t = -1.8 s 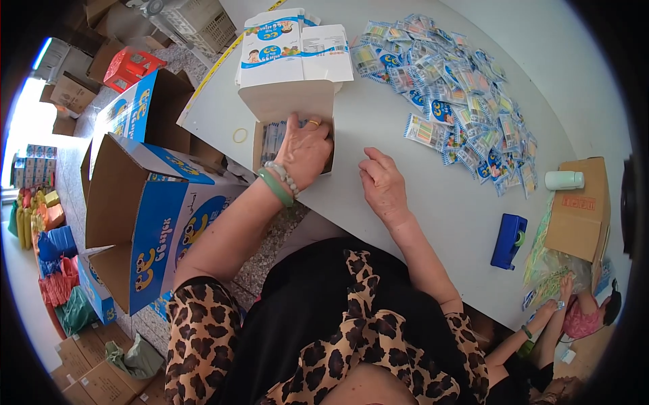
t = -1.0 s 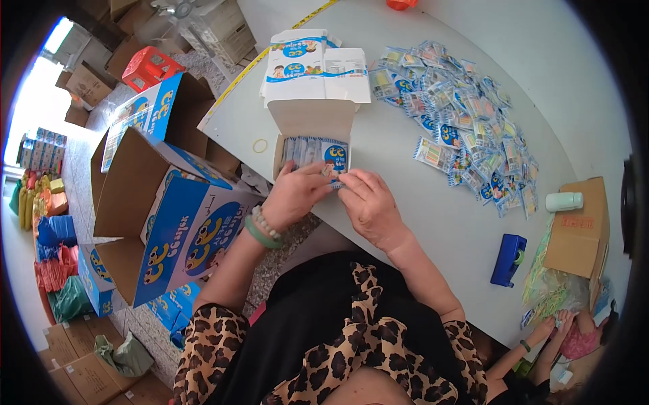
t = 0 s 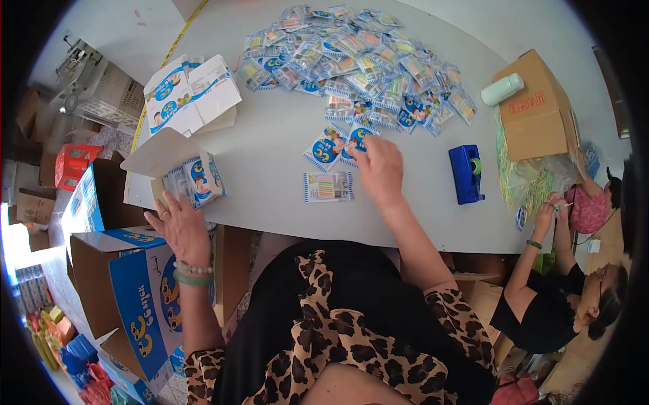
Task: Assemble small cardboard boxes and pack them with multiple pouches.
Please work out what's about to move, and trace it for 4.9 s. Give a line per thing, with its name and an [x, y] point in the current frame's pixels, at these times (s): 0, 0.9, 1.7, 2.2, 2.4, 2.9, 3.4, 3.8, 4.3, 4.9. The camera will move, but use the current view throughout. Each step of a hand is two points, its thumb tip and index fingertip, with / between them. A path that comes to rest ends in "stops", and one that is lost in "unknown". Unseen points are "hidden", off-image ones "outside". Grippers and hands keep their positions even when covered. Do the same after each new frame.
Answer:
stack of blue-edged candy pouches: [329, 186] [333, 186] [288, 185] [286, 179] [278, 180] [267, 185] [266, 184] [270, 177] [281, 181] [305, 203]
blue-edged candy pouch: hidden hidden hidden hidden hidden [386, 204] [386, 204] [383, 205] [404, 213] [351, 206]
left hand: [190, 212]/[176, 195] [324, 197]/[317, 191] [283, 185]/[283, 174] [284, 180]/[283, 173] [277, 178]/[277, 170] [269, 183]/[266, 175] [269, 182]/[267, 177] [273, 175]/[270, 168] [280, 180]/[277, 171] [304, 196]/[307, 187]
right hand: [352, 159]/[361, 142] [339, 177]/[336, 170] [312, 70]/[298, 53] [365, 101]/[350, 90] [355, 164]/[343, 155] [401, 208]/[408, 191] [404, 223]/[416, 205] [376, 216]/[388, 206] [403, 214]/[420, 214] [362, 201]/[363, 186]

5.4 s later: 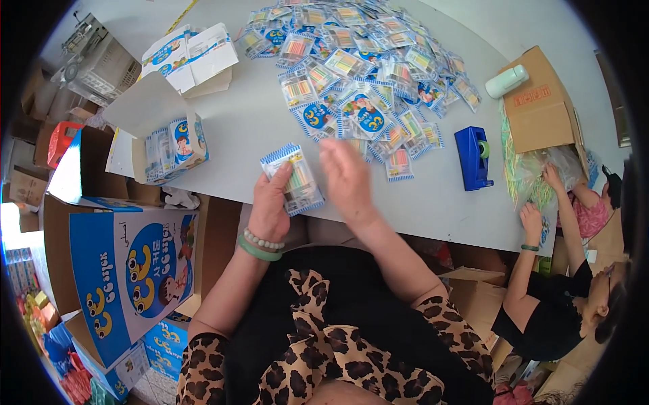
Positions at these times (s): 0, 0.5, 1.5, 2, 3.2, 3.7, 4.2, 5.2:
stack of blue-edged candy pouches: [292, 179] [297, 179] [297, 180] [301, 179] [301, 178] [302, 170] [296, 182] [298, 183]
blue-edged candy pouch: [366, 114] [388, 111] [325, 168] hidden hidden hidden hidden hidden
left hand: [286, 162]/[293, 158] [292, 162]/[297, 159] [294, 161]/[302, 154] [297, 165]/[298, 162] [302, 165]/[300, 159] [314, 170]/[311, 153] [305, 176]/[302, 162] [311, 177]/[300, 161]
right hand: [326, 155]/[329, 143] [390, 116]/[399, 112] [337, 168]/[347, 165] [346, 147]/[362, 142] [380, 166]/[388, 149] [307, 185]/[323, 163] [410, 134]/[424, 129] [347, 196]/[345, 169]

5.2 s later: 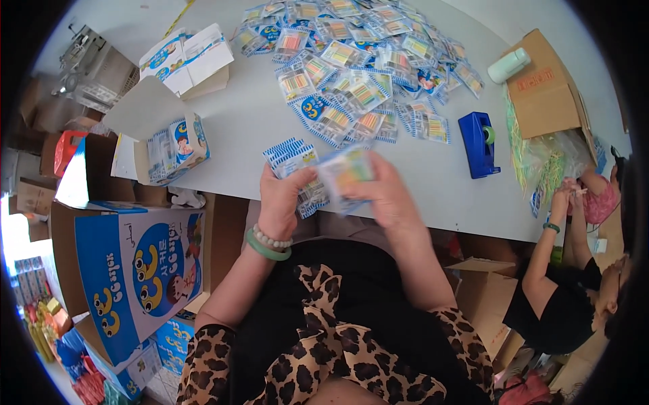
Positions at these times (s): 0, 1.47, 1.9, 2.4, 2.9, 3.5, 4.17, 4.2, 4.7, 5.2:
stack of blue-edged candy pouches: [298, 176] [261, 171] [261, 169] [264, 171] [263, 172] [265, 172] [262, 170] [262, 170] [281, 161] [271, 161]
blue-edged candy pouch: hidden [360, 96] [348, 97] [412, 113] [431, 114] hidden hidden hidden hidden hidden
left hand: [311, 169]/[299, 154] [261, 170]/[261, 152] [264, 168]/[264, 153] [267, 170]/[266, 154] [265, 170]/[266, 155] [270, 171]/[266, 154] [268, 169]/[267, 151] [268, 170]/[268, 153] [285, 162]/[278, 144] [278, 159]/[272, 140]
right hand: [348, 187]/[346, 160] [421, 124]/[428, 110] [367, 108]/[363, 98] [404, 114]/[404, 100] [433, 112]/[431, 98] [392, 114]/[407, 112] [356, 95]/[362, 84] [357, 96]/[364, 85] [357, 104]/[362, 81] [337, 145]/[335, 123]

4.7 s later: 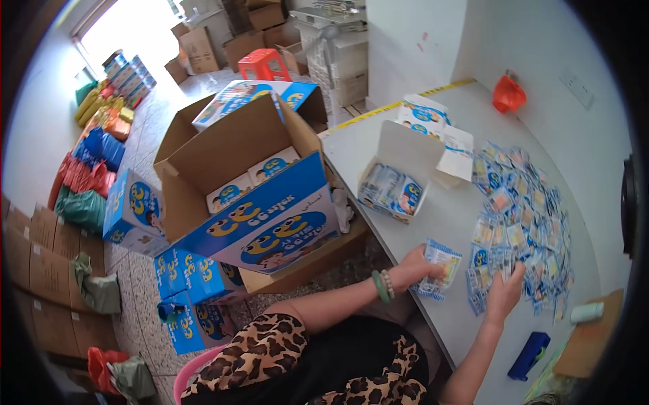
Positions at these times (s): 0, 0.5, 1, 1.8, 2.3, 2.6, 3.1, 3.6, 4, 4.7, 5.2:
small white and blue cardboard box: [396, 186] [396, 186] [396, 186] [396, 186] [396, 186] [396, 186] [396, 186] [396, 186] [396, 186] [396, 186] [430, 205]
stack of blue-edged candy pouches: [438, 269] [437, 265] [437, 263] [450, 280] [435, 252] [394, 168] [400, 183] [396, 184] [401, 180] [403, 185] hidden
left hand: [442, 273]/[445, 257] [444, 269]/[447, 253] [442, 271]/[444, 259] [452, 282]/[450, 258] [440, 259]/[450, 235] [407, 170]/[405, 160] [408, 190]/[382, 164] [409, 179]/[376, 153] [403, 194]/[394, 152] [396, 176]/[393, 161] [404, 198]/[408, 190]
right hand: [499, 275]/[513, 264] [468, 290]/[479, 275] [456, 294]/[470, 281] [439, 296]/[454, 270] [434, 276]/[446, 237] [431, 265]/[441, 241] [431, 274]/[431, 262] [432, 276]/[431, 264] [433, 276]/[433, 264] [434, 277]/[433, 265] [424, 237]/[451, 214]

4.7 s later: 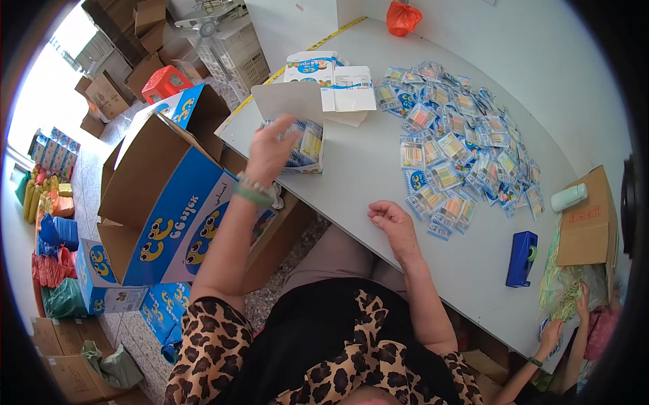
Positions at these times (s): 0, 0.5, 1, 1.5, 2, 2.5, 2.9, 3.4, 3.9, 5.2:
small white and blue cardboard box: [293, 141] [338, 150] [375, 175] stops
left hand: [293, 137]/[288, 124] [310, 154]/[313, 145] [362, 196]/[367, 183] [365, 189]/[368, 178] [361, 184]/[367, 165] [375, 199]/[382, 179] [378, 200]/[382, 182] [383, 205]/[388, 183] [384, 195]/[389, 180] [381, 200]/[378, 166]
right hand: [375, 219]/[370, 207] [347, 184]/[367, 150] [398, 217]/[412, 190] [391, 211]/[402, 186] [381, 212]/[379, 194] [421, 185]/[425, 169] [389, 179]/[393, 158] [407, 193]/[415, 185] [394, 189]/[397, 184] [381, 177]/[392, 154]

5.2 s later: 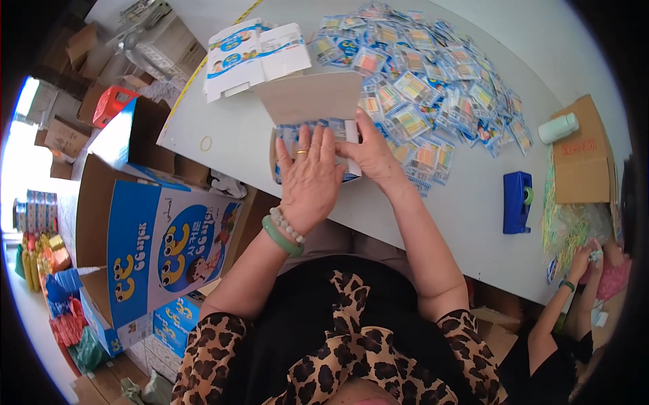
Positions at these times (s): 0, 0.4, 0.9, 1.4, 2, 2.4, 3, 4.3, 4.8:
small white and blue cardboard box: [315, 147] [319, 147] [327, 146] [323, 155] [331, 150] [338, 157] [335, 152] [318, 152] [317, 154]
left hand: [338, 166]/[325, 129] [261, 133]/[264, 123] [299, 139]/[290, 112] [296, 152]/[308, 132] [314, 188]/[325, 144] [327, 209]/[321, 155] [316, 182]/[325, 152] [308, 182]/[316, 150] [304, 184]/[317, 154]
right hand: [331, 141]/[341, 111] [334, 146]/[343, 116] [340, 145]/[342, 110] [348, 137]/[337, 131] [364, 154]/[354, 138] [368, 182]/[354, 153] [357, 179]/[339, 154] [336, 185]/[325, 163] [345, 185]/[332, 165]

